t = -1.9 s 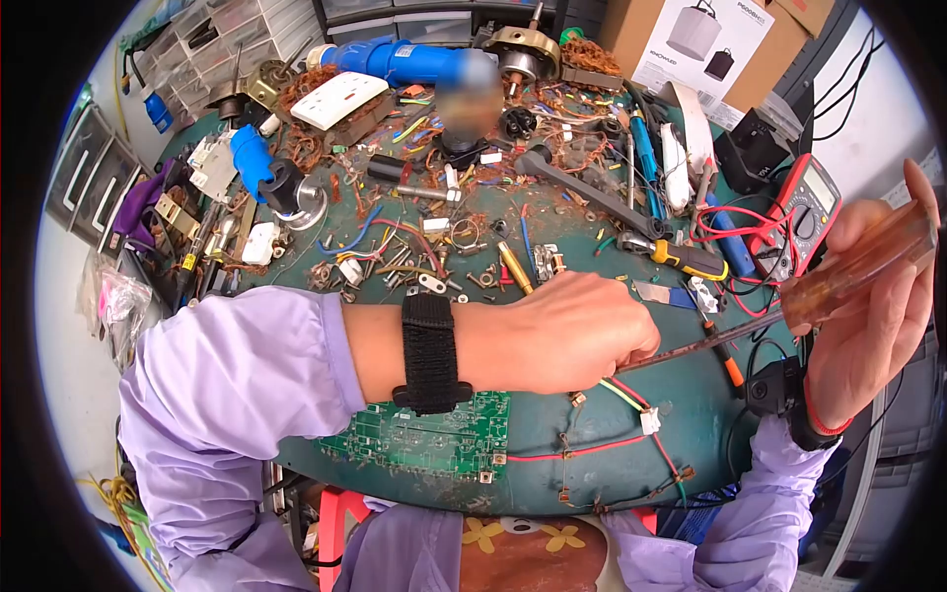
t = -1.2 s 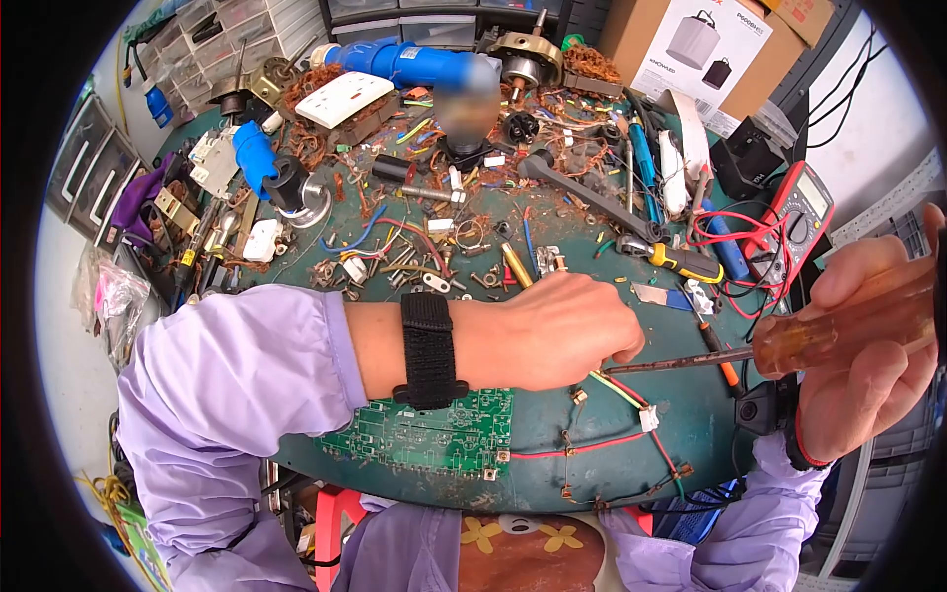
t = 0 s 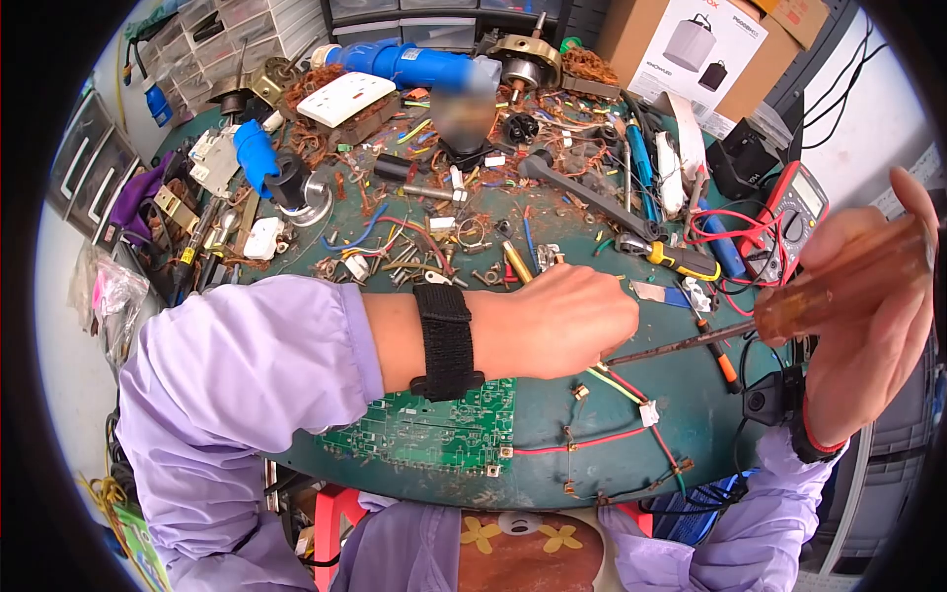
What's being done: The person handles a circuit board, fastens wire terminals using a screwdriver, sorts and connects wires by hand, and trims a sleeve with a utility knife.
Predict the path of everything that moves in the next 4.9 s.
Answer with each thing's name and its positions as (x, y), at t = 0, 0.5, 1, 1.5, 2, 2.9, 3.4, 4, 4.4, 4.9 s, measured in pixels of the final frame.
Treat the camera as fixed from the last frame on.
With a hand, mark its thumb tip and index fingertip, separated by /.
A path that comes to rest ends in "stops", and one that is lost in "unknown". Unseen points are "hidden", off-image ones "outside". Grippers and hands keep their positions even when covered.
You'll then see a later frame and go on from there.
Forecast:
large screwdriver with translucent amber handle: (781, 314) (779, 288) (775, 282) (782, 274) (807, 279) (815, 292) (824, 297) (819, 290) (800, 271) (816, 287)
right hand: (923, 293)/(875, 152) (885, 231)/(840, 135) (840, 227)/(836, 150) (834, 209)/(821, 128) (865, 215)/(834, 132) (862, 232)/(831, 178) (871, 271)/(837, 163) (868, 262)/(839, 167) (851, 261)/(807, 163) (868, 258)/(843, 154)

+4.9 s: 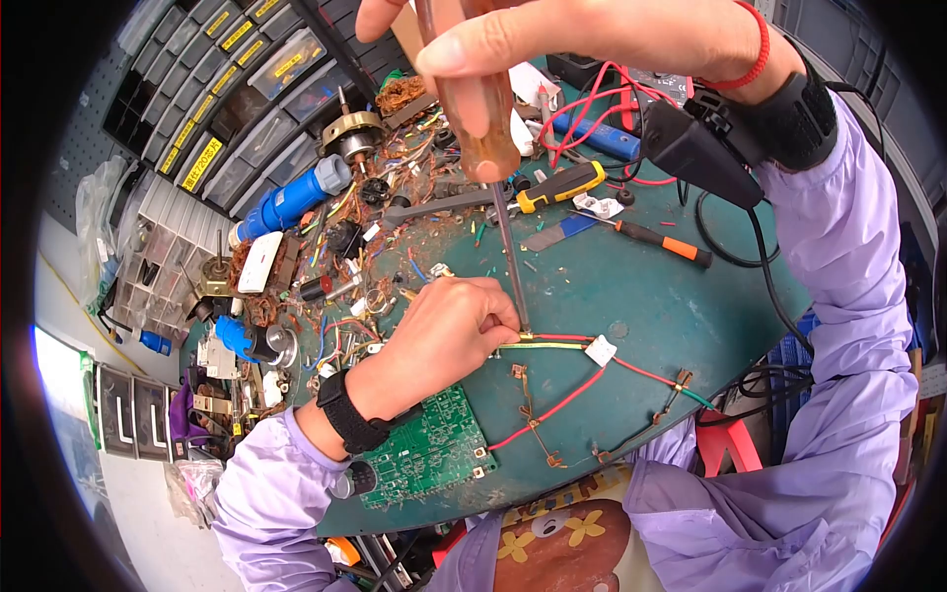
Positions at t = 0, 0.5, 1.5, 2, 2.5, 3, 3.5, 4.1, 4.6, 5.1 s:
large screwdriver with translucent amber handle: (490, 152) (497, 151) (493, 150) (511, 156) (504, 163) (509, 163) (489, 168) (491, 193) (497, 181) (502, 164)
right hand: (420, 82)/(404, 13) (432, 92)/(446, 26) outside/(425, 32) (446, 34)/(420, 30) (446, 100)/(432, 19) (437, 28)/outside (425, 93)/(413, 15) (456, 67)/(388, 39) (422, 140)/(369, 20) (420, 91)/(434, 27)

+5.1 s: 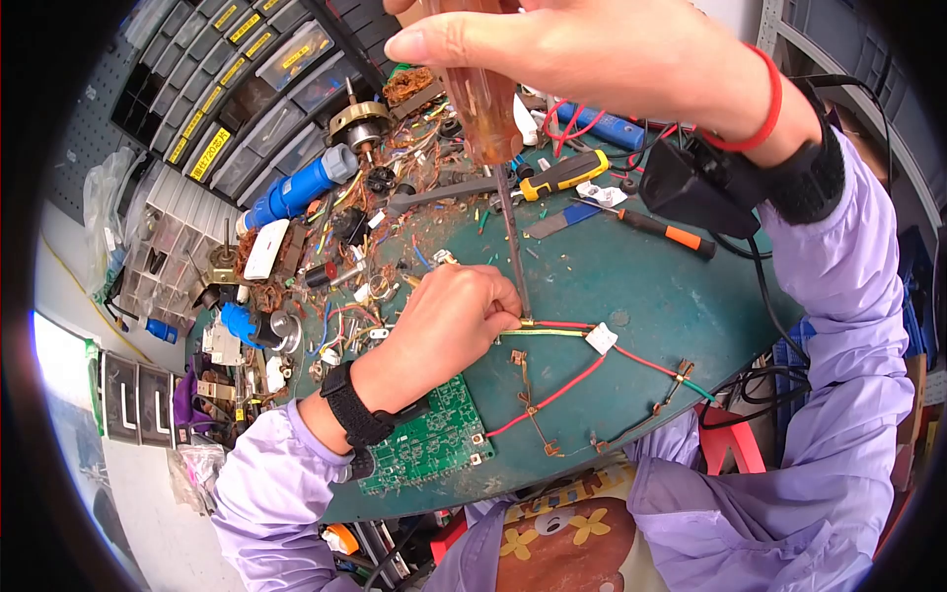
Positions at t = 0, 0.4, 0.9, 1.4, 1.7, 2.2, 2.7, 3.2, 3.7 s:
large screwdriver with translucent amber handle: (493, 139) (490, 154) (490, 167) (493, 157) (482, 157) (467, 191) (465, 189) (460, 190) (415, 192)
right hand: (409, 67)/(428, 10) (474, 66)/(404, 25) (474, 108)/outside (429, 39)/(405, 24) (343, 44)/outside (381, 61)/(434, 80) (334, 62)/(433, 46) (381, 22)/(422, 76) (329, 119)/(365, 71)

